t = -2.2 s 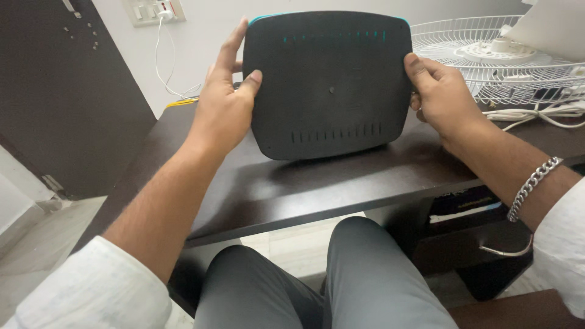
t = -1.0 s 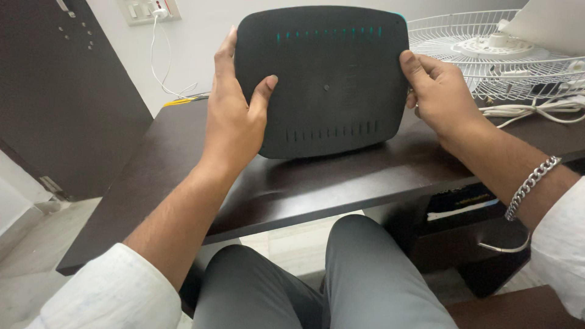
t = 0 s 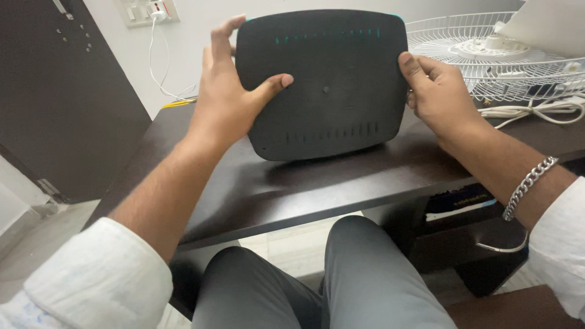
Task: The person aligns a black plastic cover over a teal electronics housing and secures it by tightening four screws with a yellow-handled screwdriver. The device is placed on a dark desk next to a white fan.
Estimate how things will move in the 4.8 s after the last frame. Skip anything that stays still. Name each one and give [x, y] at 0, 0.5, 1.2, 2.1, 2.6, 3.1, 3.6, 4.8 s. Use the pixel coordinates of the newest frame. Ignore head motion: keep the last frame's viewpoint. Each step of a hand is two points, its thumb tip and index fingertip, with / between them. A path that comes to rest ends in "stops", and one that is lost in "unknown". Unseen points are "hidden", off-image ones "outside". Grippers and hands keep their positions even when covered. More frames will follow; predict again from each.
black plastic cover on teal housing: [323, 86] [323, 85] [322, 89] [318, 92] [322, 97] [315, 96] stops
yellow-handled screwdriver: hidden [421, 62] [502, 48] [500, 120] [487, 109] [435, 49] [435, 18] [433, 19]
small rubber foot with screw: hidden hidden hidden hidden hidden [397, 59] [392, 26] [392, 26]
right hand: [401, 55]/[388, 75] [405, 54]/[390, 73] [458, 52]/[461, 53] [466, 133]/[480, 121] [456, 129]/[459, 122] [401, 57]/[397, 61] [399, 27]/[395, 29] [399, 29]/[395, 38]

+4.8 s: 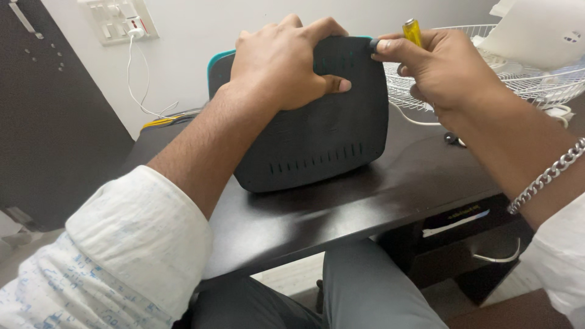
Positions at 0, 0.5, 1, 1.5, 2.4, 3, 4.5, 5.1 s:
yellow-handled screwdriver: [413, 37] [415, 39] [407, 51] [407, 53] [420, 51] [440, 50] [400, 72] [404, 62]
small rubber foot with screw: [374, 45] [368, 48] [368, 50] [367, 47] [361, 50] stops
left hand: [345, 91]/[338, 35] [347, 94]/[339, 36] [347, 93]/[339, 39] [354, 82]/[346, 34] [365, 63]/[356, 41] [368, 60]/[358, 42] stops
right hand: [381, 48]/[378, 56] [373, 51]/[377, 47] [373, 47]/[367, 53] [368, 45]/[369, 52] [390, 39]/[381, 50] [425, 46]/[435, 44] [363, 73]/[391, 59] [384, 63]/[395, 40]

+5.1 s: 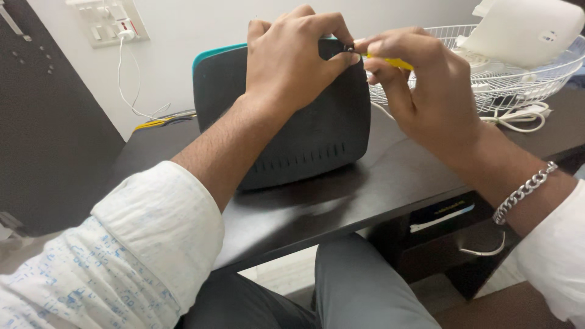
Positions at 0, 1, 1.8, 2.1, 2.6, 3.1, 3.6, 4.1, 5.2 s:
yellow-handled screwdriver: [388, 61] [373, 62] [361, 47] [368, 57] [366, 61] [376, 49] [369, 54] [394, 46] [386, 43]
left hand: [355, 57]/[344, 42] [351, 54]/[338, 42] [350, 56]/[342, 43] [349, 56]/[343, 42] [352, 56]/[345, 41] [350, 57]/[344, 42] [348, 58]/[344, 43] [355, 59]/[347, 41] [351, 85]/[339, 40]
right hand: [369, 62]/[379, 40] [359, 82]/[343, 72] [358, 86]/[352, 64] [367, 83]/[356, 75] [376, 80]/[361, 55] [389, 73]/[379, 42] [365, 87]/[360, 67] [370, 78]/[362, 56] [390, 60]/[388, 36]

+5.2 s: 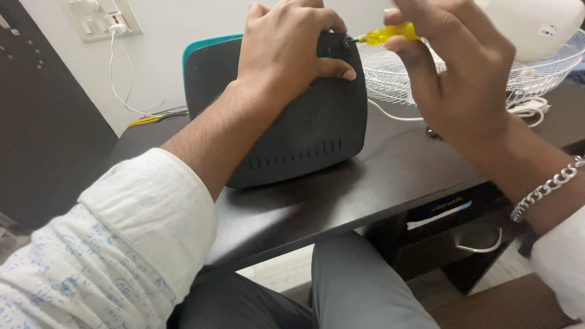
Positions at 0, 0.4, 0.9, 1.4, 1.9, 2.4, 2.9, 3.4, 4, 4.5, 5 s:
yellow-handled screwdriver: [387, 35] [392, 38] [384, 39] [363, 42] [368, 50] [378, 33] [377, 28] [373, 41] [508, 25] [469, 111] [446, 115]
small rubber foot with screw: [348, 41] [346, 41] [349, 39] [350, 41] [348, 42] [348, 41] [349, 38] [346, 40] [343, 43] [339, 36] [336, 36]
left hand: [351, 79]/[338, 32] [351, 75]/[337, 32] [354, 74]/[340, 29] [353, 74]/[340, 31] [352, 75]/[339, 30] [352, 75]/[338, 27] [353, 73]/[338, 28] [349, 72]/[336, 29] [341, 90]/[335, 26] [260, 107]/[180, 37] [251, 166]/[206, 110]
right hand: [390, 52]/[388, 27] [399, 50]/[392, 15] [388, 54]/outside [371, 62]/[368, 31] [373, 58]/[368, 41] [379, 59]/[395, 29] [398, 35]/[385, 1] [368, 54]/[381, 37] [470, 26]/[477, 5] [439, 124]/[447, 119] [430, 134]/[437, 122]

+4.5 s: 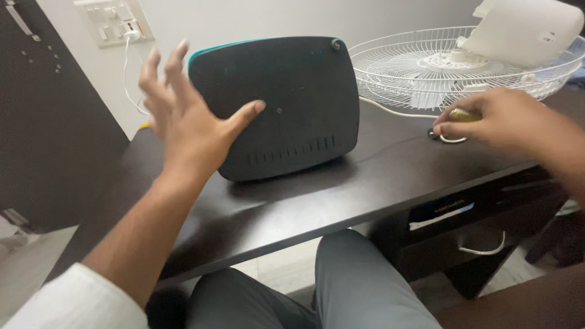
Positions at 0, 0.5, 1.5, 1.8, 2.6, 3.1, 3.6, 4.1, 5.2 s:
black plastic cover on teal housing: [278, 108] [278, 106] [274, 105] [277, 104] [288, 113] [298, 110] stops
yellow-handled screwdriver: [466, 116] [444, 120] [389, 126] [386, 129] [300, 88] [264, 54] [253, 59] [261, 58] [254, 35]
small rubber foot with screw: [336, 44] [334, 44] [332, 44] [334, 42] [348, 55] [352, 46] [350, 46] [348, 45] [353, 43]
small rubber foot with screw: [432, 133] [424, 132] [360, 143] [356, 148] [251, 101] [210, 72] [203, 74] [208, 74] [217, 71]
left hand: [259, 112]/[183, 46] [251, 170]/[208, 115] [246, 161]/[212, 112] [243, 145]/[214, 116] [248, 138]/[194, 58] [259, 138]/[204, 62] [264, 138]/[209, 64] stops
right hand: [437, 129]/[445, 124] [429, 139]/[436, 126] [363, 146]/[364, 143] [359, 149]/[358, 143] [265, 98]/[267, 90] [225, 69]/[235, 51] [226, 72]/[238, 46] [233, 75]/[249, 46] [236, 72]/[253, 30]

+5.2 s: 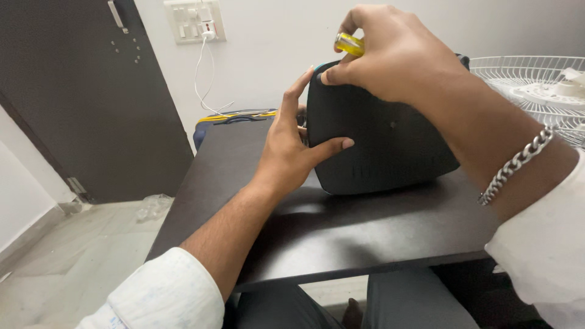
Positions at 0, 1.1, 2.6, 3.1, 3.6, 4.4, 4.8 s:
yellow-handled screwdriver: [353, 46] [390, 33] [360, 92] [347, 80] [336, 91] [340, 81] [326, 82]
small rubber foot with screw: [464, 60] [457, 59] hidden hidden [451, 58] stops
small rubber foot with screw: [321, 78] [312, 81] [310, 80] [315, 83] [307, 81] [304, 84] [304, 85]
left hand: [349, 145]/[307, 70] [317, 90]/[309, 69] [317, 89]/[315, 69] [314, 90]/[318, 77] [314, 89]/[313, 65] [313, 90]/[308, 70] [312, 90]/[309, 71]
right hand: [329, 79]/[349, 41] [359, 34]/[354, 42] [338, 103]/[330, 86] [326, 96]/[331, 59] [330, 108]/[328, 72] [333, 91]/[333, 63] [332, 88]/[323, 64]

